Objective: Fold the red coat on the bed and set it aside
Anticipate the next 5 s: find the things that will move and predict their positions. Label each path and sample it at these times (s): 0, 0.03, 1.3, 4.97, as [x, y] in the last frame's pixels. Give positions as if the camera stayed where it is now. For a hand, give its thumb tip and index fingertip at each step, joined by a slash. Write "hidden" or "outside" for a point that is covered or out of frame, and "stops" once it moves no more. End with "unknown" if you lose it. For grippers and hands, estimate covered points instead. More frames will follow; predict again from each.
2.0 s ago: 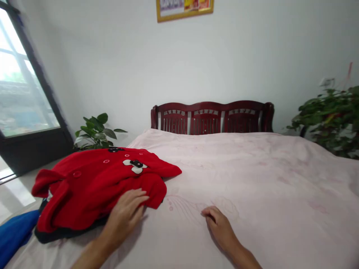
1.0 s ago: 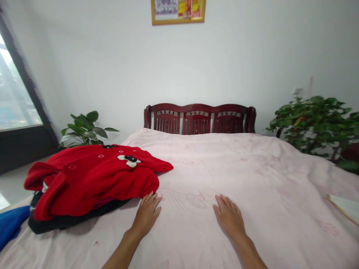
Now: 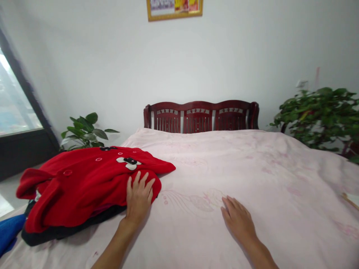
left hand: [149, 188]/[155, 180] [148, 187]/[153, 178] [143, 188]/[147, 175] [175, 185]/[182, 180]
right hand: [226, 207]/[224, 199] [225, 207]/[223, 199] [152, 179]/[151, 181] unknown

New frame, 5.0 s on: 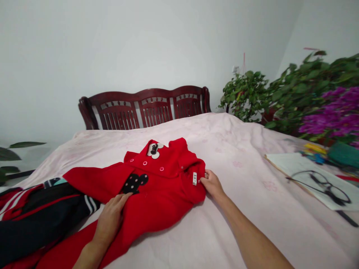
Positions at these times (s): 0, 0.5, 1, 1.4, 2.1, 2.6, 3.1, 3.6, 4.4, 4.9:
red coat: hidden [147, 191] [147, 191] [149, 190] [149, 190] [163, 186] [174, 189] [171, 188] hidden hidden
left hand: [120, 205]/[132, 192] [117, 210]/[130, 194] [117, 209]/[130, 194] [118, 209]/[130, 194] [119, 209]/[131, 194] [134, 213]/[149, 201] [122, 167]/[117, 170] [125, 168]/[125, 172] unknown

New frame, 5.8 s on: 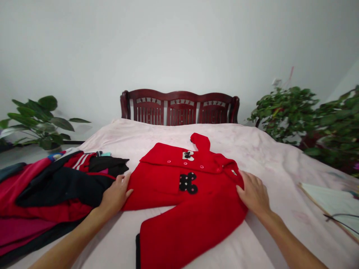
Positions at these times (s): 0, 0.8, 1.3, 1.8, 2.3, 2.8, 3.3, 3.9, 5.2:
red coat: [188, 188] [188, 187] [186, 181] [187, 183] [190, 189] [188, 183] [188, 183] [187, 177] [186, 196]
left hand: [130, 188]/[131, 175] [156, 216]/[153, 225] [141, 196]/[145, 189] [130, 209]/[141, 205] [151, 181]/[152, 175] [154, 188]/[157, 177] [153, 188]/[157, 177] [153, 188]/[157, 177] [152, 186]/[153, 175]
right hand: [240, 187]/[237, 174] [243, 219]/[232, 221] [232, 200]/[222, 183] [235, 199]/[219, 188] [227, 172]/[218, 166] [198, 147]/[201, 142] [196, 147]/[195, 145] [205, 137]/[205, 133] [191, 186]/[186, 174]

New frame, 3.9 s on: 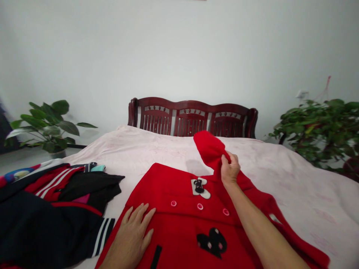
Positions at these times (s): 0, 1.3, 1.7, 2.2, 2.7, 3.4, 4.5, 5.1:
red coat: [202, 223] outside stops
left hand: [149, 228]/[156, 210] [148, 227]/[151, 207] [133, 256]/[137, 227] [131, 258]/[135, 229] outside/[187, 251] outside/[169, 249] outside/[169, 249] unknown
right hand: [224, 156]/[224, 151] [206, 235]/[198, 211] outside/[204, 249] outside outside/[205, 266] outside outside outside

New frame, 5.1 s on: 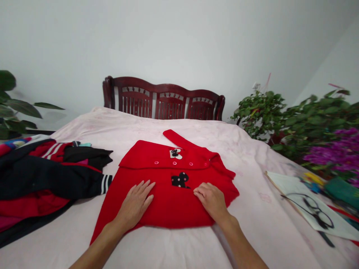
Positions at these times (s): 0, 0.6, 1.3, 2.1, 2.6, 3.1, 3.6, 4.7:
right hand: [196, 190]/[196, 194] [192, 187]/[191, 191] [190, 184]/[188, 187] [166, 191]/[165, 194] [174, 183]/[172, 187] [172, 178]/[170, 182] [164, 181]/[164, 183] [168, 162]/[168, 164]

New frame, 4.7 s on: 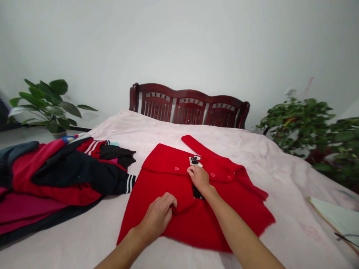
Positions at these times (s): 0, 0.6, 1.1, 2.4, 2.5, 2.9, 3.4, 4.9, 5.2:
red coat: [192, 194] [192, 193] [193, 192] [192, 190] [192, 190] [194, 191] [198, 196] [201, 197] [205, 203]
left hand: [167, 209]/[174, 210] [166, 210]/[175, 209] [166, 210]/[175, 209] [165, 212]/[175, 208] [165, 211]/[175, 208] [167, 209]/[175, 205] [175, 200]/[177, 196] unknown
right hand: [189, 170]/[188, 172] [191, 167]/[190, 169] [191, 159]/[190, 161] [190, 157]/[190, 159] [192, 156]/[191, 158] [191, 157]/[191, 162] [179, 193]/[180, 204] [194, 209]/[194, 210] [205, 230]/[221, 242]

